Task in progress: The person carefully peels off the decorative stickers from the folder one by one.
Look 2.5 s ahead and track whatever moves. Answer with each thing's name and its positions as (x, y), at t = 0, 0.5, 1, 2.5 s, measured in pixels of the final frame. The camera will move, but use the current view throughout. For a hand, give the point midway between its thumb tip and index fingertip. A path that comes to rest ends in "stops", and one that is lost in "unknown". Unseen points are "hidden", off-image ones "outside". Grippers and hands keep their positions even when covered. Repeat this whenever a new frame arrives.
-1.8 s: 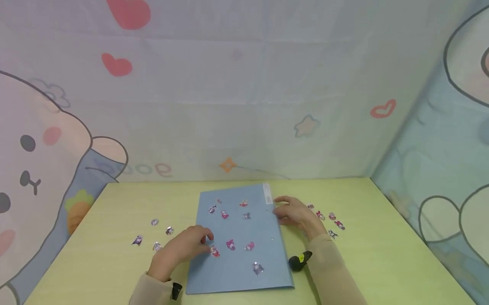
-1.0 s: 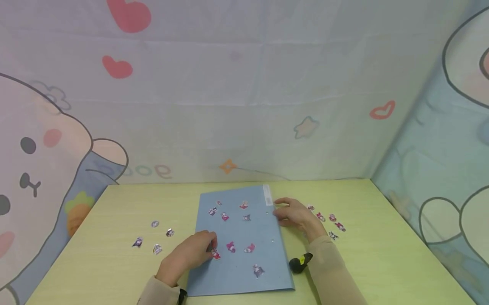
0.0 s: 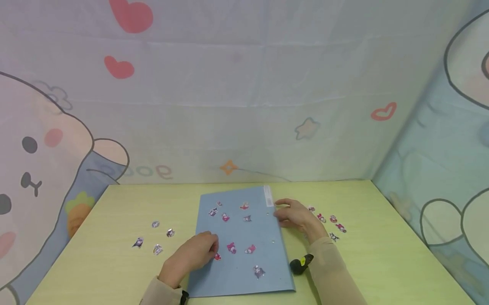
red and white cartoon sticker: (217, 256) (216, 253) (200, 247) hidden
left hand: (224, 244) (223, 240) (208, 234) unknown

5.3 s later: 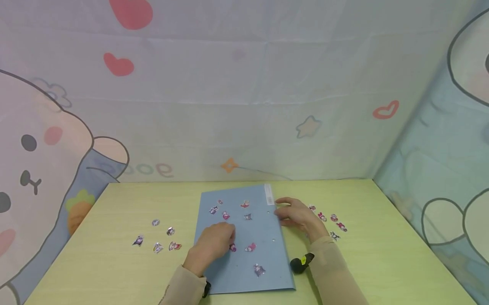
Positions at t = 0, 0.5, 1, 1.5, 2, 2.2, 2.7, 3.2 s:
magenta cartoon sticker: (232, 247) (232, 244) (214, 231) (187, 226) (153, 224) (138, 224) (138, 226) hidden
left hand: (240, 234) (238, 232) (222, 222) (198, 221) (168, 222) (157, 222) (153, 220) unknown

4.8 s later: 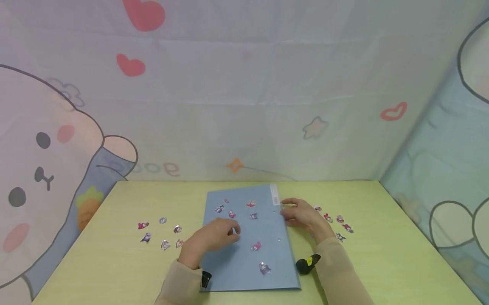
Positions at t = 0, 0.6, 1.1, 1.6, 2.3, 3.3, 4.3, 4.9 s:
pink and lilac cartoon sticker: (256, 246) (256, 246) (259, 247) hidden hidden (193, 223) (167, 232) (168, 231)
left hand: (245, 230) (261, 236) (264, 237) (265, 238) (265, 235) (205, 215) (178, 222) (178, 222)

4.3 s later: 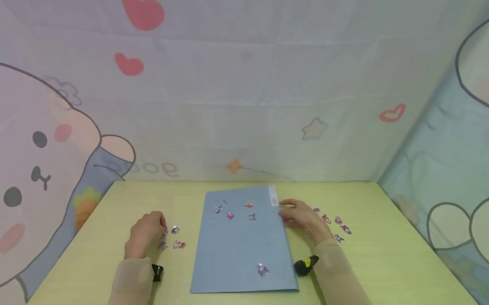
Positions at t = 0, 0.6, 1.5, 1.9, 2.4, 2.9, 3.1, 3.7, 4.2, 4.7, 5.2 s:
left hand: (176, 223) (176, 222) (247, 235) (264, 255) (271, 263) (270, 265) (269, 261) (267, 264) (266, 266) (267, 261) (269, 259)

